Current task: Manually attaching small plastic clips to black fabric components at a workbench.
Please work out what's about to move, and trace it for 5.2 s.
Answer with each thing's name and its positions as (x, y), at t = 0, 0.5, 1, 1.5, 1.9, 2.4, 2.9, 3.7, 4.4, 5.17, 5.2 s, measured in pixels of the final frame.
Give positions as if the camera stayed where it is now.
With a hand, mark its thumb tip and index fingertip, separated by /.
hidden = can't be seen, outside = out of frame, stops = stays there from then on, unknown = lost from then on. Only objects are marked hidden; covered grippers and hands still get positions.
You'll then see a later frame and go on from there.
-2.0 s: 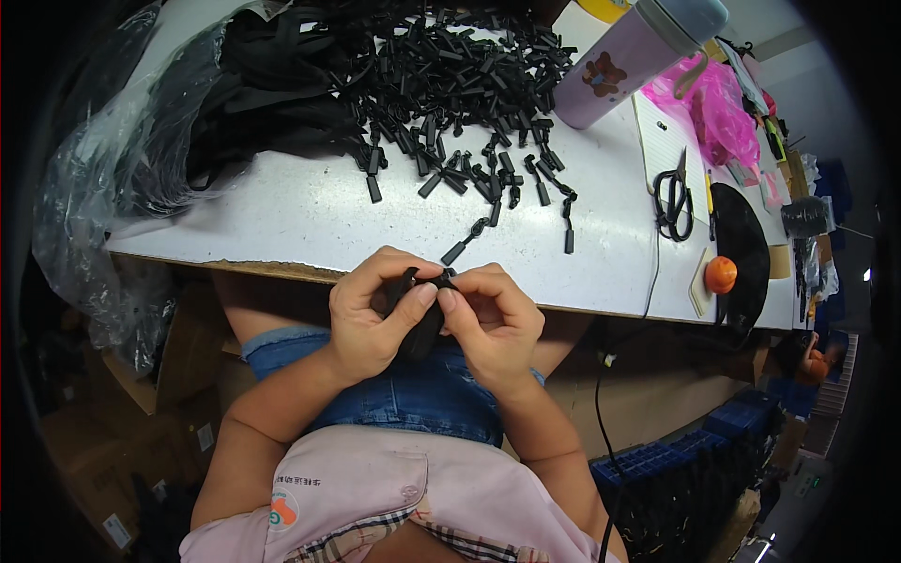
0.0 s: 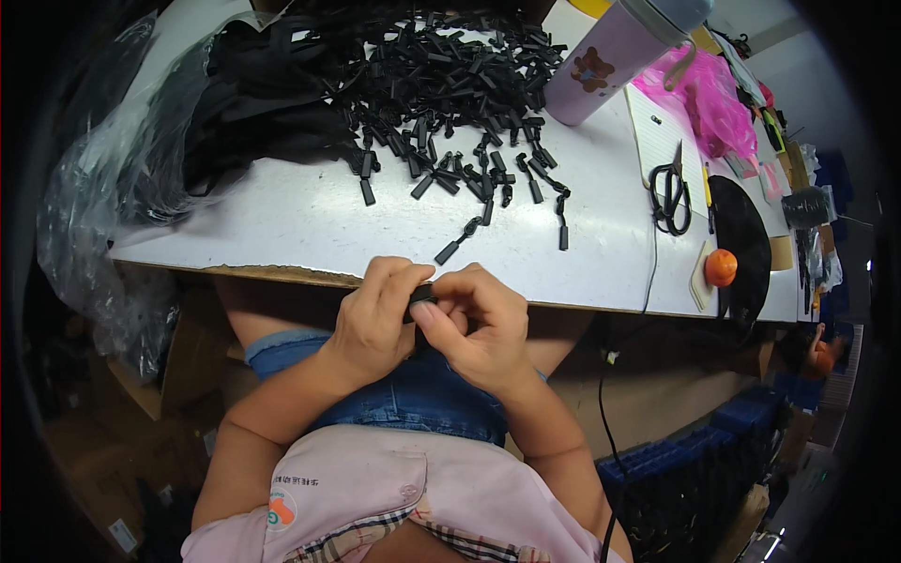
black zipper strip: (421, 298) (422, 300) (421, 294) (442, 305) (439, 313) (437, 307) (433, 307) (434, 300) hidden hidden hidden
small black zipper pull clip: (507, 190) (507, 190) (507, 190) (463, 264) (447, 263) (447, 268) (441, 289) (434, 247) hidden hidden hidden
bundle of black zipper strips: hidden hidden hidden hidden hidden hidden hidden hidden (270, 83) (293, 64) (294, 59)
left hand: (418, 297)/(424, 267) (426, 306)/(433, 278) (427, 303)/(435, 289) (434, 300)/(438, 285) (433, 304)/(435, 292) (429, 299)/(440, 272) (427, 297)/(443, 277) (421, 293)/(432, 276) (336, 231)/(344, 185) (257, 107)/(283, 82) (256, 102)/(280, 77)
right hand: (419, 307)/(431, 297) (442, 302)/(435, 295) (479, 247)/(491, 221) (471, 285)/(478, 271) (460, 299)/(453, 282) (449, 303)/(452, 293) (440, 304)/(443, 296) (440, 301)/(449, 287) (414, 339)/(420, 315) (426, 338)/(430, 313) (426, 338)/(430, 312)

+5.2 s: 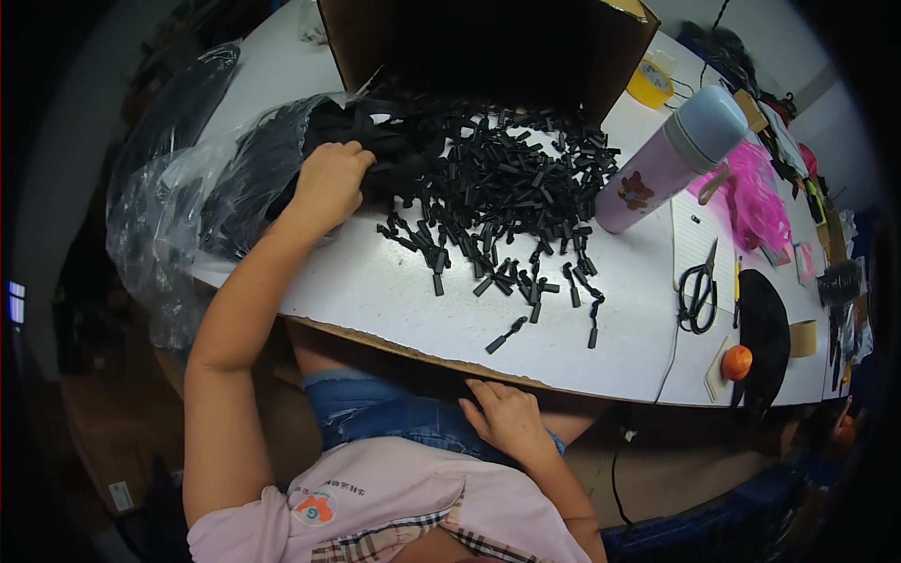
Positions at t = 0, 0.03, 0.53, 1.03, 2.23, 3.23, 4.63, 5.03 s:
bundle of black zipper strips: (380, 152) (381, 148) (367, 51) (513, 93) (539, 96) (468, 75) (470, 112) (435, 86)
left hand: (345, 181)/(368, 161) (344, 177)/(367, 157) (384, 79)/(380, 69) (526, 134)/(529, 107) (540, 145)/(541, 136) (515, 50)/(504, 51) (496, 57)/(504, 41) (435, 35)/(445, 30)
right hand: (466, 402)/(473, 382) (467, 402)/(474, 382) (470, 376)/(472, 350) (430, 171)/(466, 121) (554, 121)/(621, 68) (515, 123)/(523, 60) (455, 169)/(460, 147) (508, 137)/(492, 138)

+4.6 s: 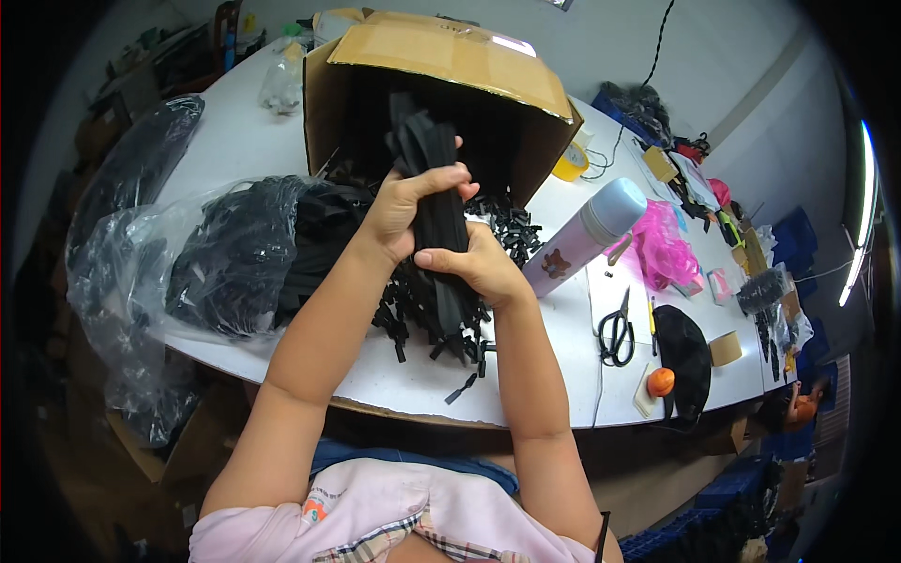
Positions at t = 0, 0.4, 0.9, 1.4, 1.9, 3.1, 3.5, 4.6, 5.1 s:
bundle of black zipper strips: (439, 218) (409, 191) (381, 174) (361, 170) (417, 184) (410, 146) (460, 176) (451, 185) (455, 186)
left hand: (459, 171)/(462, 152) (408, 143)/(415, 137) (349, 123)/(361, 121) (346, 128)/(353, 131) (439, 156)/(444, 159) (436, 153)/(437, 150) (477, 194)/(477, 193) (483, 200)/(480, 195) (475, 198)/(479, 189)
right hand: (423, 261)/(421, 240) (461, 234)/(444, 230) (469, 245)/(456, 236) (578, 222)/(569, 201) (448, 264)/(425, 231) (474, 202)/(480, 183) (458, 244)/(464, 233) (533, 203)/(541, 222) (483, 234)/(513, 207)

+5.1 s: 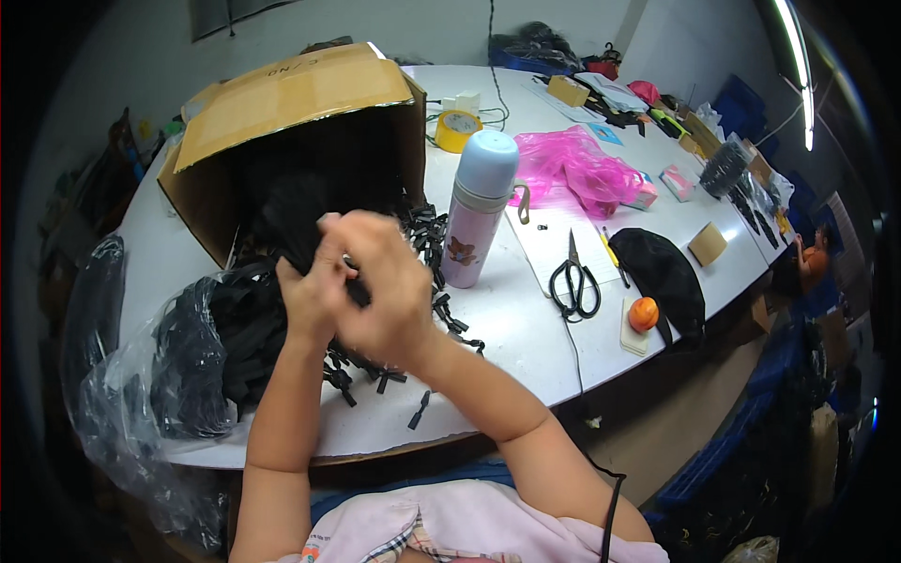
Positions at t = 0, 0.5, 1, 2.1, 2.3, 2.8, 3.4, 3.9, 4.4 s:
bundle of black zipper strips: (310, 232) (296, 262) (285, 312) (321, 441) (381, 467) (434, 461) (379, 441) (419, 460) (344, 449)
left hand: (332, 234)/(337, 221) (288, 217)/(297, 201) (283, 270)/(295, 250) (357, 449)/(349, 419) (414, 469)/(414, 455) (447, 479)/(452, 462) (404, 446)/(406, 432) (444, 470)/(436, 449) (354, 446)/(356, 437)
right hand: (321, 279)/(325, 244) outside outside outside (447, 480)/(436, 446) (450, 443)/(423, 430) (523, 419)/(515, 405) (411, 475)/(405, 420) (396, 507)/(380, 448)

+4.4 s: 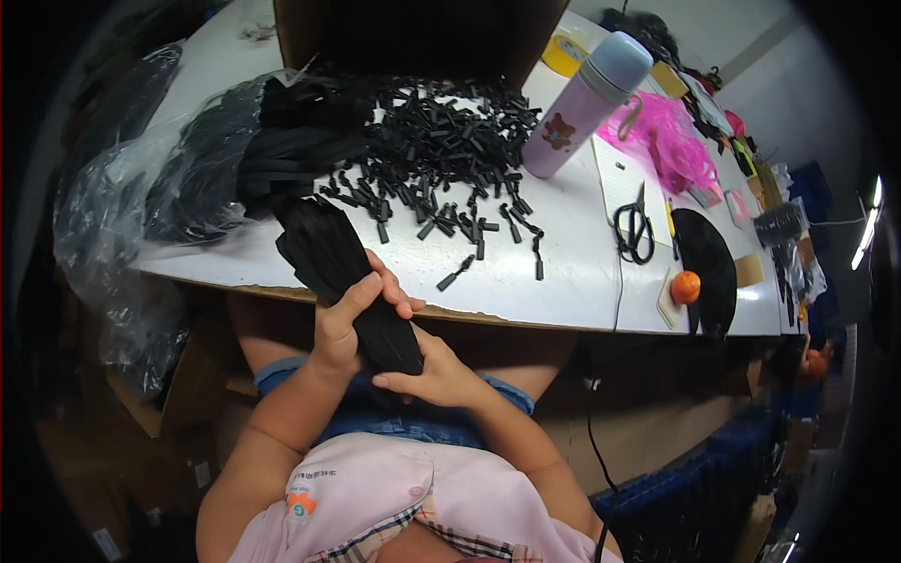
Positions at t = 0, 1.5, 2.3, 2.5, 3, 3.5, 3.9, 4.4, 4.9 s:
bundle of black zipper strips: (355, 289) (417, 342) (403, 315) (404, 320) (377, 345) (400, 394) (367, 301) (381, 301) (409, 304)
pile of black zipper pull clips: (439, 148) (446, 149) (434, 170) stops
small black zipper pull clip: hidden hidden hidden hidden hidden hidden hidden (474, 271) (450, 294)
left hand: (375, 279)/(381, 272) (416, 356)/(419, 340) (423, 338)/(434, 337) (430, 350)/(437, 341) (424, 357)/(419, 343) (414, 355)/(416, 331) (404, 322)/(398, 305) (420, 316)/(415, 299) (430, 325)/(430, 303)
right hand: (382, 385)/(389, 311) (463, 183)/(485, 143) (477, 272)/(486, 235) (440, 315)/(442, 281) (435, 347)/(431, 342) (425, 327)/(423, 333) (462, 251)/(472, 246) (478, 274)/(480, 267) (453, 317)/(447, 308)

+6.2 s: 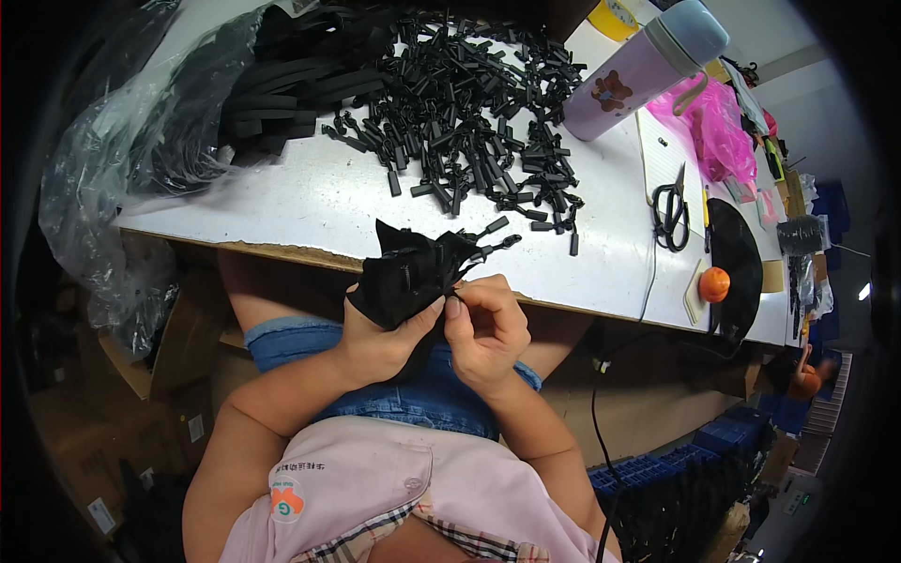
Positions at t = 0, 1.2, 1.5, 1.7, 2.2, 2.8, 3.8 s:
bundle of black zipper strips: (408, 281) (397, 273) (393, 258) (395, 259) (368, 300) (382, 263) (388, 256)
small black zipper pull clip: (462, 274) (435, 294) hidden hidden hidden hidden hidden
small black zipper pull clip: (490, 229) (490, 229) (490, 229) (490, 229) (490, 229) (454, 232) (457, 277)
left hand: (438, 301)/(443, 284) (427, 301)/(429, 284) (421, 296)/(423, 272) (421, 314)/(424, 272) (423, 313)/(424, 301) (421, 290)/(420, 269) (428, 287)/(431, 264)
right hand: (446, 301)/(457, 295) (432, 318)/(440, 308) (430, 295)/(447, 266) (447, 286)/(459, 266) (434, 308)/(434, 308) (465, 259)/(466, 248) (451, 291)/(456, 286)

